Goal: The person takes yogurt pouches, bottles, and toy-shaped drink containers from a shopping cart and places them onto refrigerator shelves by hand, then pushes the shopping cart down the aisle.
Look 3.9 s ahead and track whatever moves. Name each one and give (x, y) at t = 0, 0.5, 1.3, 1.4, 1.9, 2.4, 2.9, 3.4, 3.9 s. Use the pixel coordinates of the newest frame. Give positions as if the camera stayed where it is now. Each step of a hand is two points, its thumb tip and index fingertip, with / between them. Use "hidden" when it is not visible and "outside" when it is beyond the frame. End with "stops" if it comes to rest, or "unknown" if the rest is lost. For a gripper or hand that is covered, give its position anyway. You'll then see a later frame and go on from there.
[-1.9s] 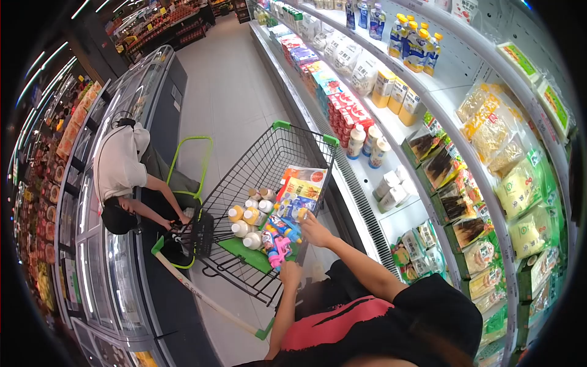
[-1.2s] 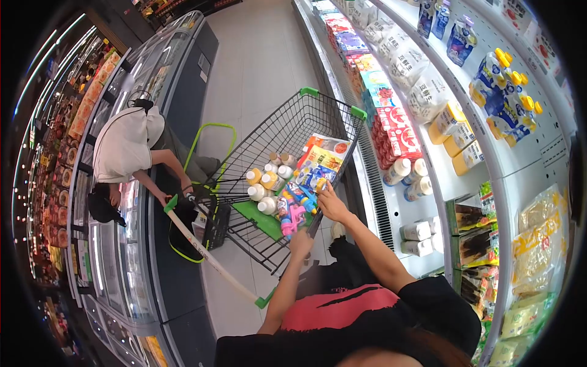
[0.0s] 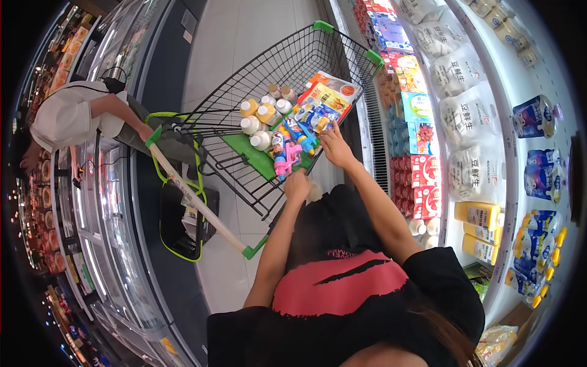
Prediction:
black wire shopping cart with green trim: (275, 126) (269, 77) (266, 27) (265, 26) (308, 39) stops
blue yogurt pouch with yellow cap: (322, 117) (322, 117) (322, 117) (322, 117) (300, 47) (296, 45) (296, 0) (440, 28) (544, 209)
left hand: (306, 179)/(305, 175) (294, 128)/(292, 125) (287, 58)/(283, 69) (286, 58)/(282, 72) (290, 49)/(287, 54) (283, 48)/(283, 51) (291, 1)/(291, 1) (442, 26)/(442, 19) (542, 194)/(552, 191)
right hand: (323, 143)/(323, 141) (310, 92)/(314, 91) (300, 45)/(301, 44) (297, 43)/(299, 45) (295, 50)/(304, 45) (293, 43)/(297, 44) outside (458, 41)/(465, 38) (535, 216)/(545, 221)

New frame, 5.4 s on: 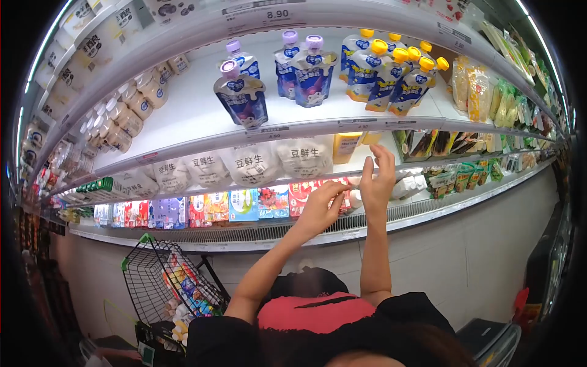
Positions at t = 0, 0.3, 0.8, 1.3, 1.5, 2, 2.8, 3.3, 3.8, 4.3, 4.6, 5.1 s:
blue yogurt pouch with purple cap: hidden hidden (174, 295) (183, 292) (184, 292) (172, 296) (141, 265) (210, 196) (288, 91) (296, 86) stops
left hand: (343, 196)/(348, 187) (238, 251)/(238, 244) (175, 308)/(175, 307) (184, 299)/(189, 294) (184, 298)/(186, 294) (176, 304)/(180, 297) (137, 292)/(137, 279) (196, 238)/(187, 210) (279, 141)/(270, 114) (288, 130)/(275, 103) (276, 147)/(271, 122) (197, 293)/(184, 288)
right hand: (369, 160)/(374, 146) (286, 189)/(285, 177) (167, 291)/(164, 288) (180, 287)/(180, 282) (184, 287)/(184, 281) (166, 290)/(167, 290) (148, 261)/(147, 261) (226, 208)/(227, 202) (302, 121)/(299, 112) (295, 109)/(302, 102) (294, 110)/(302, 101) (188, 249)/(185, 243)

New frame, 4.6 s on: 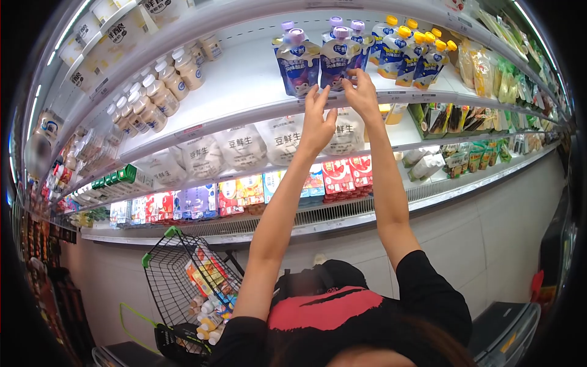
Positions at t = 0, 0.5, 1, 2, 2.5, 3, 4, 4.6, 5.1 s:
black wire shopping cart with green trim: (193, 289) (193, 289) (200, 325) (182, 318) (184, 320) (191, 335) (143, 319) (122, 299) (109, 296)
left hand: (334, 108)/(328, 87) (236, 278)/(221, 273) (248, 327)/(235, 327) (235, 329)/(227, 323) (234, 328)/(227, 324) (231, 325)/(226, 324) (192, 347)/(182, 350) (154, 314)/(151, 321) (131, 306)/(134, 316)
right hand: (344, 79)/(349, 73) (234, 222)/(231, 216) (235, 317)/(225, 316) (220, 316)/(215, 315) (222, 319)/(217, 316) (215, 319)/(209, 316) (170, 302)/(167, 299) (146, 284)/(146, 283) (127, 281)/(129, 282)

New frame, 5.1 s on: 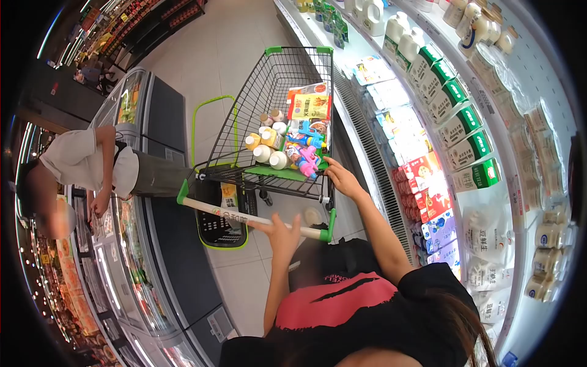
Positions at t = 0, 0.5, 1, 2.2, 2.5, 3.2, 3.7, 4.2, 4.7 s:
black wire shopping cart with green trim: (275, 136) (259, 88) (251, 54) (235, 17) (228, 15) (226, 10) (221, 12) (252, 7) (252, 7)
gold-capped drink bottle with pink and blue label: (277, 116) (277, 116) (277, 116) (277, 116) (277, 116) (277, 116) (277, 116) (235, 20) (232, 11)
left hand: (299, 218)/(275, 212) (280, 152)/(259, 152) (268, 102)/(247, 99) (236, 35)/(225, 40) (219, 35)/(211, 38) (190, 40)/(186, 35) (189, 30)/(185, 30) (235, 23)/(235, 23) (237, 18)/(232, 17)
right hand: (330, 172)/(327, 172) (314, 122)/(311, 123) (298, 79)/(295, 80) (266, 29)/(265, 31) (251, 28)/(252, 29) (240, 19)/(242, 19) (240, 17)/(243, 17) (238, 21)/(235, 20) (234, 6)/(236, 5)

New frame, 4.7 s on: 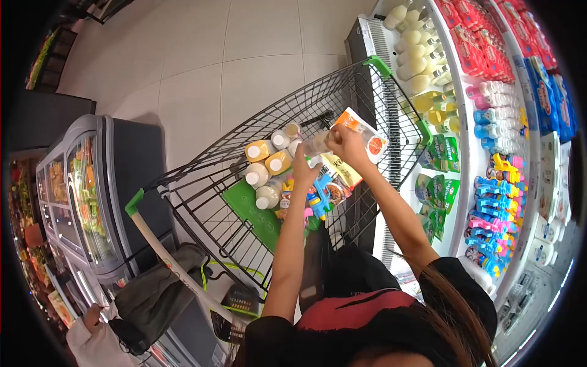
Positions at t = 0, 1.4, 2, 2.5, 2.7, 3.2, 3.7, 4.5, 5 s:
gold-capped drink bottle with pink and blue label: (317, 144) (429, 350) outside outside stops
left hand: (320, 163)/(305, 142) (415, 357)/(417, 348) outside outside outside outside (380, 351)/(384, 346) (351, 251)/(348, 241) (312, 157)/(298, 143)
right hand: (329, 140)/(333, 131) (425, 357)/(428, 351) outside outside outside outside (383, 357)/(389, 350) (363, 255)/(357, 248) (304, 151)/(297, 138)

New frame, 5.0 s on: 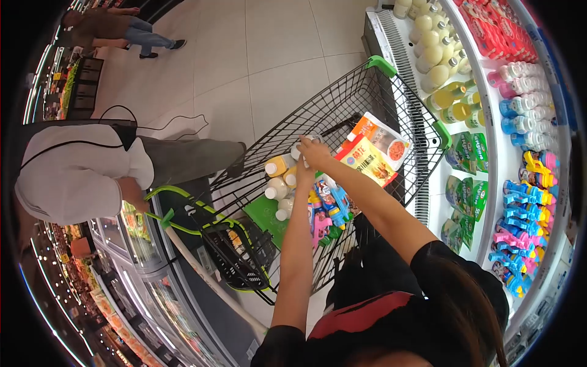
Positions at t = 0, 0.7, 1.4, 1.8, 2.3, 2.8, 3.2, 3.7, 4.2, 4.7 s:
gold-capped drink bottle with pink and blue label: (310, 145) (317, 152) outside outside outside outside outside stops
left hand: (315, 163)/(304, 151) (328, 177)/(300, 154) (318, 365)/(324, 337) outside outside outside outside outside (395, 366)/(400, 364) (320, 315)/(317, 307)
right hand: (307, 158)/(299, 147) (325, 153)/(321, 139) outside/(343, 359) outside outside outside outside outside outside/(398, 366) (335, 332)/(337, 327)

